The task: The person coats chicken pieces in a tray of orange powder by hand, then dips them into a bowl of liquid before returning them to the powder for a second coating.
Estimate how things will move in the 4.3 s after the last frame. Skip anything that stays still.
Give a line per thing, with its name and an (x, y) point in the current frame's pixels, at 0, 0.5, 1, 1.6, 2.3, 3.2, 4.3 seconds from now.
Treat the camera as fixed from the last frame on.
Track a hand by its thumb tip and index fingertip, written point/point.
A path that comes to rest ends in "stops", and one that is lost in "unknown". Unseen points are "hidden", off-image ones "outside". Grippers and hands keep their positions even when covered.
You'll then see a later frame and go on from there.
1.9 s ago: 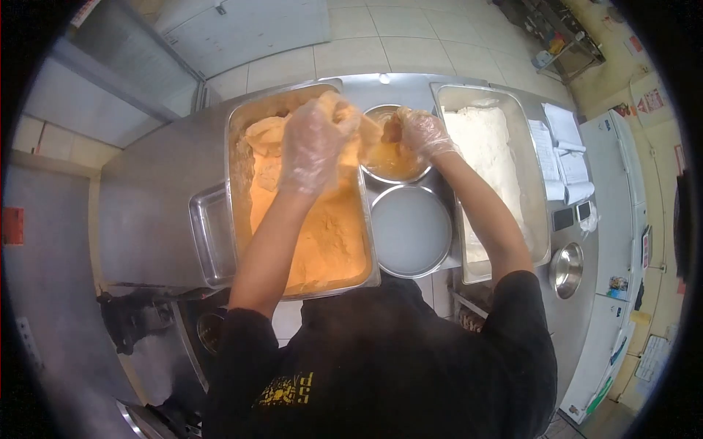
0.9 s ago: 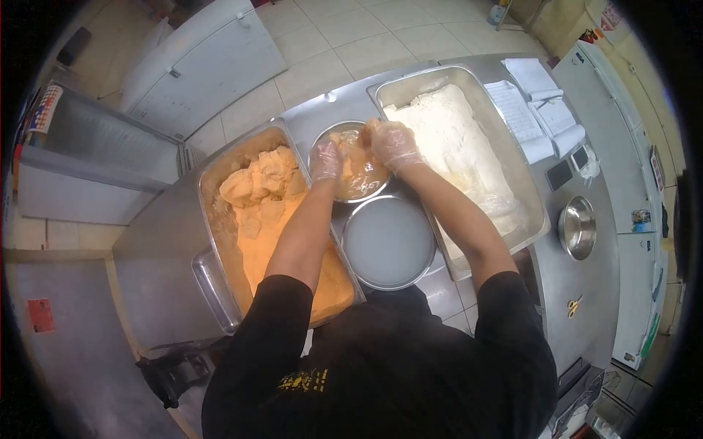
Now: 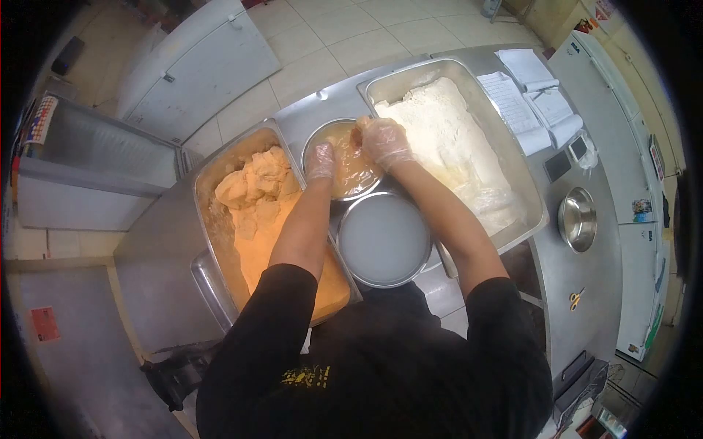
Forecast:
bunch of coated chicken pieces: (338, 162) (340, 164) (336, 159) (327, 154) (325, 152) (326, 152) (321, 150)
bunch of coated chicken pieces: (360, 134) (359, 136) (350, 138) (343, 136) (343, 138) (345, 142) (338, 134)
left hand: (334, 154)/(328, 148) (338, 149)/(332, 142) (328, 141)/(320, 138) (315, 136)/(309, 134) (314, 133)/(306, 131) (314, 136)/(304, 129) (307, 130)/(296, 125)
right hand: (363, 132)/(366, 130) (362, 132)/(363, 131) (351, 125)/(351, 126) (343, 122)/(344, 126) (342, 129)/(342, 128) (343, 130)/(341, 129) (337, 123)/(334, 120)

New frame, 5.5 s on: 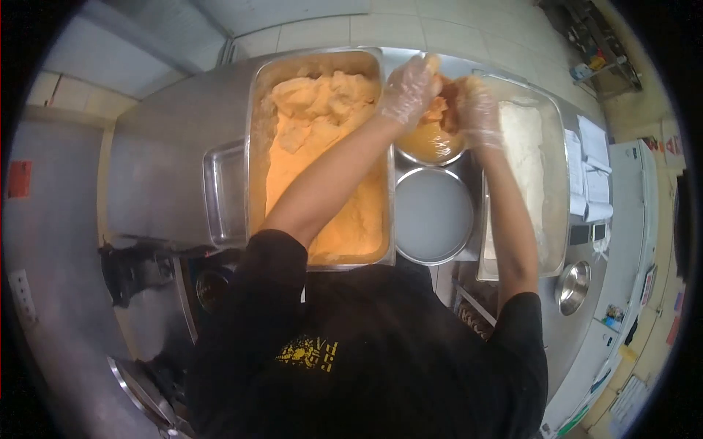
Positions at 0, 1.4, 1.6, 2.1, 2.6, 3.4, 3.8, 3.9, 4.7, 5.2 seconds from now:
bunch of coated chicken pieces: (435, 105) (306, 210) stops
bunch of coated chicken pieces: (454, 103) (344, 212) stops
left hand: (437, 79)/(430, 68) (291, 142)/(294, 139) (286, 134)/(289, 132) (285, 126)/(287, 126) (289, 123)/(292, 114) (328, 103)/(332, 90) (331, 103)/(330, 98) (320, 110)/(321, 104) (347, 116)/(340, 109) (352, 88)/(352, 82)
right hand: (460, 83)/(459, 84) (332, 141)/(331, 138) (341, 137)/(339, 133) (345, 130)/(346, 129) (329, 121)/(338, 116) (355, 154)/(358, 154) (341, 158)/(343, 159) (342, 157)/(345, 158) (364, 169)/(368, 168) (363, 173)/(366, 172)

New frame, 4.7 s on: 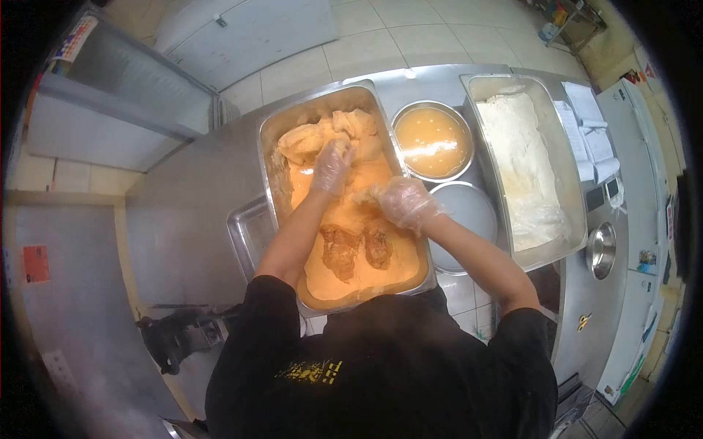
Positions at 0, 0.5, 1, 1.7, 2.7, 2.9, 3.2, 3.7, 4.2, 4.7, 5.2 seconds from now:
bunch of coated chicken pieces: (370, 198) (371, 200) (369, 195) (360, 192) (359, 171) (360, 159) (417, 126) (430, 137) (429, 151) (427, 137) (448, 122)
bunch of coated chicken pieces: hidden hidden (340, 148) (334, 176) (326, 196) (333, 205) (334, 203) (334, 202) (335, 200) (334, 185) (425, 116)
left hand: (357, 154)/(348, 148) (353, 124)/(351, 118) (345, 126)/(346, 118) (328, 178)/(320, 162) (317, 186)/(311, 180) (328, 193)/(323, 186) (332, 189)/(329, 186) (327, 195)/(326, 183) (333, 194)/(327, 193) (330, 179)/(326, 163) (418, 115)/(407, 110)
right hand: (387, 202)/(390, 200) (387, 206)/(390, 204) (383, 200)/(383, 195) (372, 192)/(375, 191) (365, 171)/(363, 162) (368, 151)/(368, 140) (416, 120)/(419, 104) (441, 132)/(437, 126) (429, 156)/(427, 151) (434, 133)/(433, 131) (453, 121)/(452, 118)

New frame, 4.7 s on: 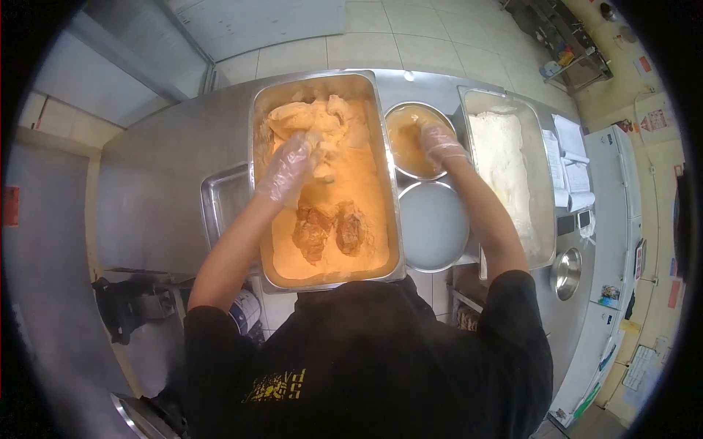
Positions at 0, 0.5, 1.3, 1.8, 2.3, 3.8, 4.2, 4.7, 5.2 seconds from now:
bunch of coated chicken pieces: (415, 136) (435, 125) (435, 122) (431, 123) (435, 122) (433, 123) (430, 122) (434, 125) (436, 122)
bunch of coated chicken pieces: (321, 160) (412, 114) (399, 143) (396, 147) (403, 128) (417, 127) (412, 128) (413, 138) (418, 135)
left hand: (319, 154)/(318, 138) (414, 110)/(404, 104) (407, 132)/(402, 132) (406, 134)/(401, 135) (408, 132)/(406, 126) (427, 122)/(424, 117) (419, 113)/(415, 113) (424, 127)/(422, 125) (426, 123)/(423, 122)
right hand: (423, 133)/(422, 131) (444, 125)/(443, 123) (446, 119)/(449, 121) (444, 122)/(444, 122) (449, 123)/(448, 120) (449, 125)/(448, 121) (448, 128)/(447, 122) (446, 138)/(448, 127) (450, 127)/(450, 121)

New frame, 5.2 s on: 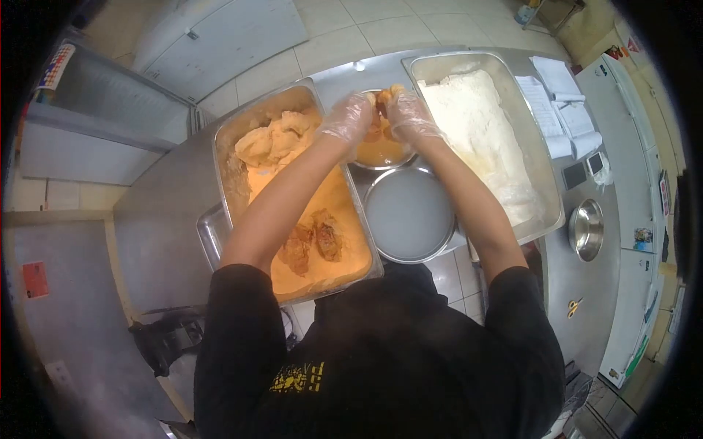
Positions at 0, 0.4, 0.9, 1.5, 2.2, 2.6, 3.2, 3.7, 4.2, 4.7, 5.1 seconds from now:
bunch of coated chicken pieces: (386, 105) (391, 98) (390, 105) (392, 106) (389, 107) (365, 100) (313, 239) stops
bunch of coated chicken pieces: (371, 125) (372, 114) (375, 121) (377, 121) (376, 124) (347, 119) (296, 242) stops
heap of powdered chicken pieces: (274, 140) (274, 140) (274, 140) (274, 140) (274, 140) (274, 140) (274, 140) (270, 142) (280, 142) (260, 154) (261, 148)
left hand: (362, 114)/(361, 113) (361, 107)/(361, 103) (366, 119)/(370, 112) (369, 126)/(373, 116) (368, 124)/(370, 115) (309, 137)/(318, 113) (267, 252)/(277, 240) (238, 158)/(234, 138) (243, 139)/(246, 136) (229, 174)/(232, 163) (244, 189)/(243, 176)
right hand: (394, 107)/(394, 101) (399, 111)/(394, 97) (397, 110)/(397, 104) (395, 111)/(394, 104) (391, 105)/(387, 100) (366, 105)/(353, 89) (306, 219)/(315, 212) (294, 151)/(291, 141) (294, 115)/(298, 117) (284, 153)/(279, 147) (276, 179)/(284, 171)

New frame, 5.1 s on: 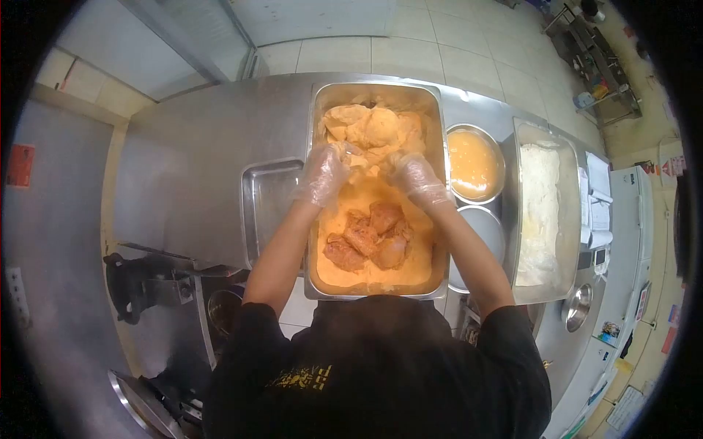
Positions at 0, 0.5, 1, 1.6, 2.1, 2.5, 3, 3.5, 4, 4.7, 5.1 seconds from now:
powdered chicken piece: hidden hidden hidden (398, 185) (394, 186) (397, 178) (394, 182) (390, 181) (380, 173) (408, 189) (406, 187)
powdered chicken piece: hidden hidden hidden (369, 177) (369, 178) (371, 176) (375, 160) hidden hidden (365, 176) (377, 165)
left hand: (351, 165)/(353, 151) (379, 174)/(380, 156) (407, 199)/(406, 195) (358, 171)/(358, 161) (368, 167)/(366, 155) (370, 168)/(367, 155) (390, 165)/(380, 153) (342, 117)/(340, 120) (350, 105)/(337, 111) (369, 168)/(356, 156) (387, 150)/(368, 148)
right hand: (385, 169)/(392, 165) (412, 150)/(408, 147) (419, 130)/(398, 141) (414, 172)/(415, 162) (406, 185)/(406, 182) (401, 182)/(398, 173) (392, 184)/(395, 164) (408, 189)/(408, 177) (400, 175)/(405, 174) (414, 185)/(417, 183) (417, 183)/(418, 183)

